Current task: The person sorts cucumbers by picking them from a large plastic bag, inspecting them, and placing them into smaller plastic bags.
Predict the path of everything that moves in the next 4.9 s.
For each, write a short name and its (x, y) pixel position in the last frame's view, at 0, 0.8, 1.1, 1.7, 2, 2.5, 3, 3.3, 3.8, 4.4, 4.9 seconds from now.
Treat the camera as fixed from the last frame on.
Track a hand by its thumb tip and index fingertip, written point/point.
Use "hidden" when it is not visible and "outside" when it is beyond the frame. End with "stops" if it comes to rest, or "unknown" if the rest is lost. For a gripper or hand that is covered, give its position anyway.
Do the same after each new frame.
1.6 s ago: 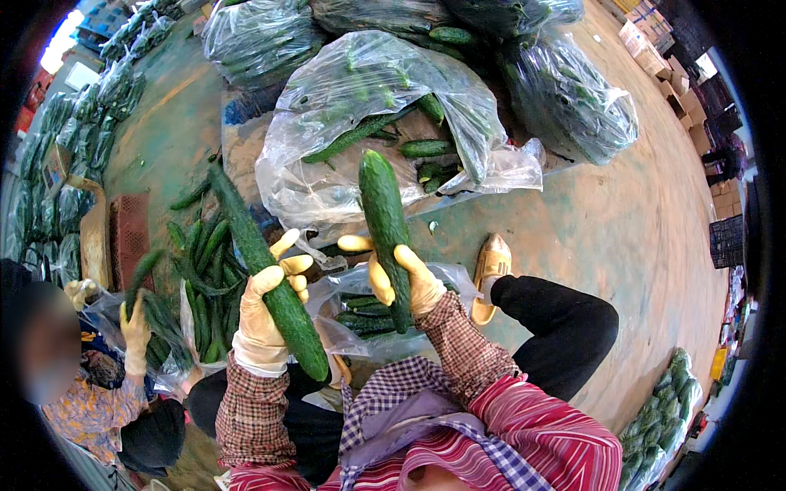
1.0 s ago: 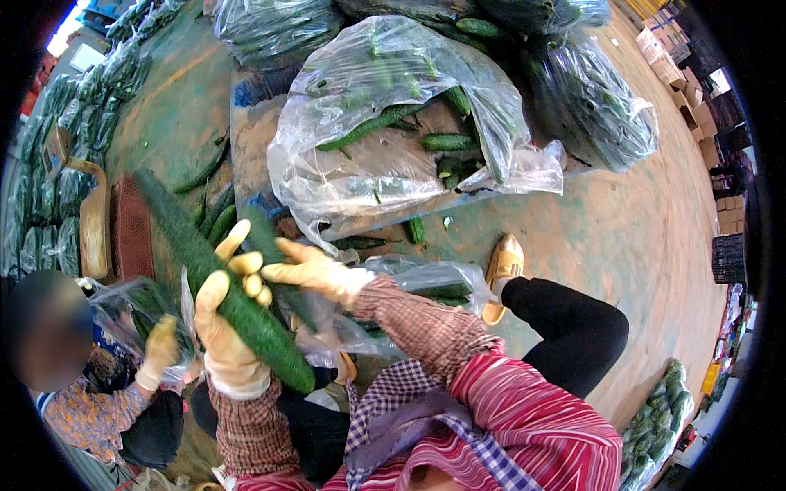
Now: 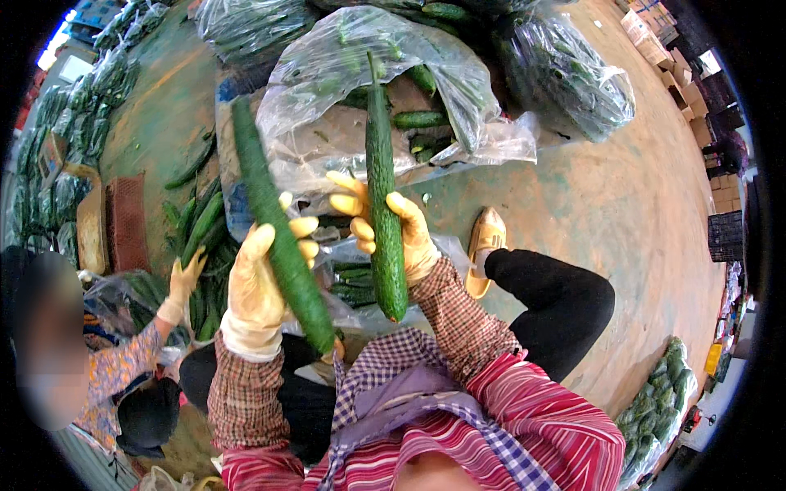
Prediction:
long dark cucumber: (280, 228) (396, 233) (421, 201) hidden hidden hidden hidden hidden hidden hidden hidden
straight cucumber with stem: (384, 203) (436, 258) (454, 240) hidden hidden hidden hidden hidden hidden hidden hidden
small clear bag of cucumbers: (356, 282) (356, 282) (358, 285) (380, 279) (403, 276) (399, 263) stops
large clear sack of cucumbers: (381, 104) (381, 104) (381, 104) (381, 104) (381, 104) (375, 98) (383, 118) (381, 115) (378, 122) (378, 121) (341, 131)
left hand: (263, 232)/(286, 202) (317, 288)/(250, 283) (306, 293)/(304, 293) (268, 279)/(283, 284) (279, 302)/(288, 309) (338, 163)/(318, 109) (365, 45)/(363, 46) (358, 23)/(359, 23) (217, 57)/(213, 55) (207, 54)/(211, 52) (233, 94)/(248, 61)
right hand: (404, 195)/(343, 178) (442, 201)/(393, 193) (425, 226)/(397, 190) (441, 278)/(420, 243) (504, 289)/(496, 269) (449, 114)/(450, 95) (440, 60)/(449, 61) (426, 43)/(435, 48) (539, 126)/(545, 133) (544, 112)/(546, 99) (333, 85)/(323, 77)

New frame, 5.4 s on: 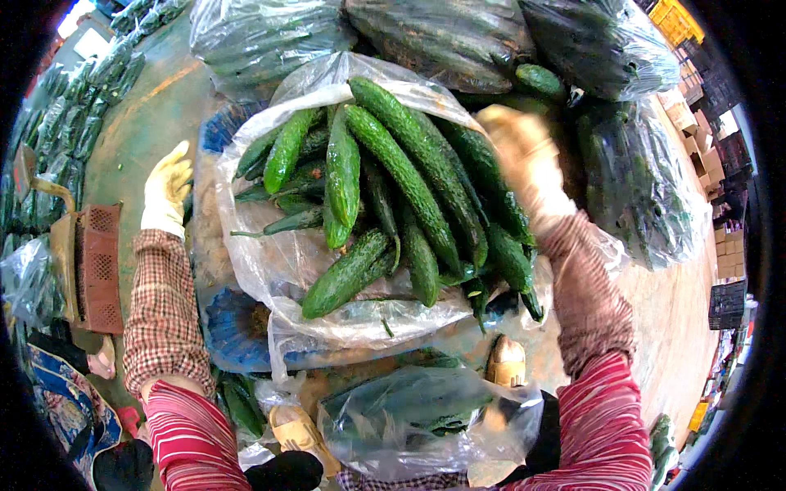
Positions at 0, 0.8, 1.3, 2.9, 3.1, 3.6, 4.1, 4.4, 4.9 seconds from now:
large clear sack of cucumbers: (387, 209) (410, 203) stops
bumpy green cucumber: hidden (234, 483) (231, 486) (203, 469) (226, 460) (216, 447) (182, 435) (140, 442) (149, 423)
long curved cucumber: hidden (485, 175) (432, 290) hidden hidden hidden hidden hidden hidden
long tapered cucumber: hidden hidden hidden (382, 210) (343, 351) outside (179, 432) (168, 454) (174, 451)
left hand: (182, 163)/(184, 149) (243, 482)/(244, 422) (240, 486)/(238, 420) (203, 459)/(211, 411) (225, 446)/(237, 396) (214, 443)/(219, 377) (178, 425)/(158, 377) (170, 452)/(146, 396) (197, 432)/(170, 395)
right hand: (483, 137)/(486, 118) (489, 209)/(515, 171) (478, 366)/(439, 352) (421, 235)/(391, 216) (447, 347)/(358, 328) (323, 482)/(292, 401) (293, 405)/(252, 410) (300, 436)/(261, 467) (242, 423)/(238, 431)

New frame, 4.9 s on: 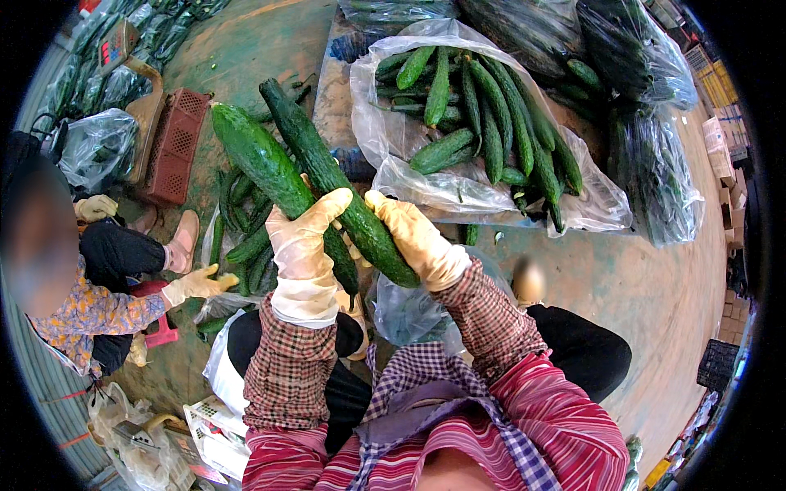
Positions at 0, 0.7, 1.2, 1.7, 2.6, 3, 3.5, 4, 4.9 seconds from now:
bumpy green cucumber: (285, 190) (293, 222) (320, 226) (323, 221) (349, 247) (342, 239) (329, 237) (331, 240) (317, 251)
long tapered cucumber: (334, 184) (193, 195) hidden hidden hidden hidden hidden hidden hidden
slender green cucumber: (437, 88) (444, 77) (405, 142) hidden hidden hidden hidden hidden hidden
plump green cucumber: (441, 150) (441, 150) (441, 150) (436, 151) (404, 219) (385, 208) (366, 194) (375, 193) (341, 208)
slim dark cucumber: hidden hidden (474, 99) (474, 99) (474, 99) (481, 154) (314, 150) hidden hidden
bunch of green cucumbers: hidden hidden hidden hidden hidden (522, 117) (522, 117) (509, 111) (421, 153)
left hand: (341, 192)/(324, 166) (304, 196)/(301, 175) (329, 194)/(326, 172) (339, 192)/(334, 171) (350, 208)/(374, 173) (341, 211)/(348, 174) (323, 215)/(330, 167) (343, 226)/(346, 177) (323, 227)/(327, 180)
right hand: (371, 201)/(352, 222) (425, 107)/(457, 78) (418, 188)/(397, 169) (424, 145)/(471, 133) (454, 167)/(481, 139) (481, 203)/(460, 182) (343, 202)/(339, 170) (503, 116)/(521, 88) (433, 230)/(425, 189)

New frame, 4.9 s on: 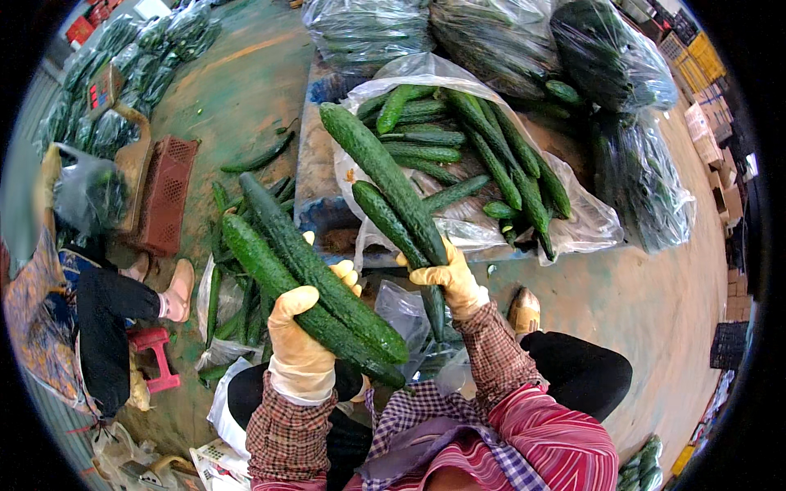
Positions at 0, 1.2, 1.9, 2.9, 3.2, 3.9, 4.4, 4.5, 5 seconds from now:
small clear bag of cucumbers: (418, 331) (418, 331) (418, 331) (418, 331) (418, 331) (452, 339) (460, 417) (468, 408) (444, 407)
bunch of green cucumbers: (399, 209) outside outside (631, 432) (610, 434) (596, 389) (524, 329) (403, 368) (447, 390)
left hand: (308, 292)/(309, 240) outside/(134, 441) (333, 406)/(327, 386) (231, 392)/(221, 382) (265, 447)/(248, 440) (423, 314)/(405, 303) (377, 419)/(380, 358) (356, 420)/(358, 362) (344, 414)/(356, 387)
right hand: (419, 279)/(409, 238) outside/(477, 383) outside/(540, 457) (635, 462)/(646, 393) (628, 463)/(636, 391) (609, 408)/(593, 350) (445, 389)/(479, 308) (411, 394)/(424, 324) (544, 319)/(544, 291)

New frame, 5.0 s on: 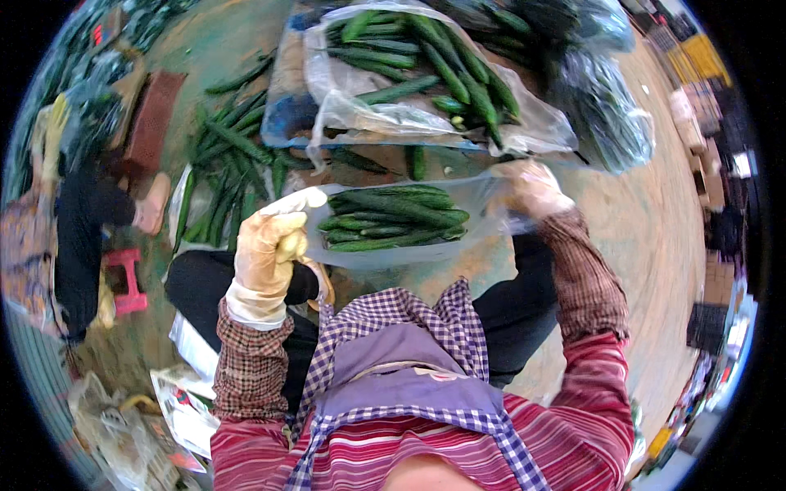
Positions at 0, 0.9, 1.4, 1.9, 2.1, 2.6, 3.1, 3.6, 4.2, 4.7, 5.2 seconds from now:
small clear bag of cucumbers: (395, 218) (435, 246) stops
stack of empty plastic bags: (193, 344) (226, 327) (124, 389) (147, 314) (136, 276) (192, 290) (134, 113) (361, 176) (514, 297) (369, 54) (220, 266)
left hand: (295, 216)/(311, 198) (261, 339)/(242, 346) (135, 418)/(130, 393) (152, 325)/(142, 314) (108, 287)/(96, 263) (142, 315)/(133, 295) unknown
right hand: (504, 204)/(504, 178) (535, 205)/(534, 192) (210, 380)/(158, 327) (112, 250)/(100, 247) (114, 210)/(103, 177) (238, 282)/(233, 274) (240, 260)/(227, 248) (469, 215)/(468, 196) (536, 327)/(537, 318) (397, 289)/(387, 277) (284, 280)/(269, 245)

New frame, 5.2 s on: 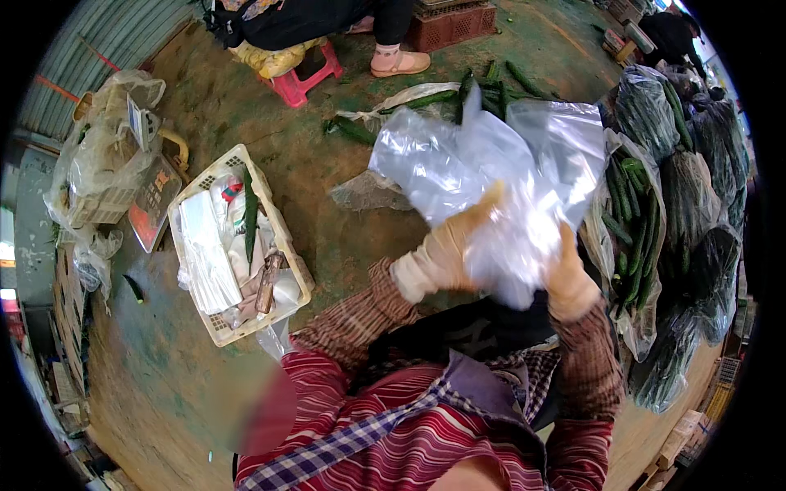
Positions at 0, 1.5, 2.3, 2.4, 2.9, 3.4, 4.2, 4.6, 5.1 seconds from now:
small clear bag of cucumbers: (617, 322) (617, 322) (617, 322) (617, 322) (617, 322) (551, 286) (585, 307) (602, 291) (553, 300)
stack of empty plastic bags: (485, 184) (270, 167) stops
cucumber with pointed tip: (250, 215) (278, 245) (597, 239) (627, 262) (672, 354) (674, 372) (647, 350) (553, 272) (594, 306)
left hand: (492, 264)/(503, 199) (284, 275)/(300, 283) (498, 287)/(515, 255) (533, 288)/(554, 270) (607, 275)/(612, 239) (545, 329)/(554, 326) (562, 266)/(561, 269) (581, 258)/(584, 240) (570, 261)/(573, 248)
right hand: (518, 248)/(525, 217) (426, 242)/(414, 231) (600, 254)/(585, 200) (628, 272)/(619, 217) (648, 337)/(658, 316) (637, 380)/(651, 358) (613, 334)/(630, 304) (527, 312)/(539, 298) (557, 382)/(555, 383)

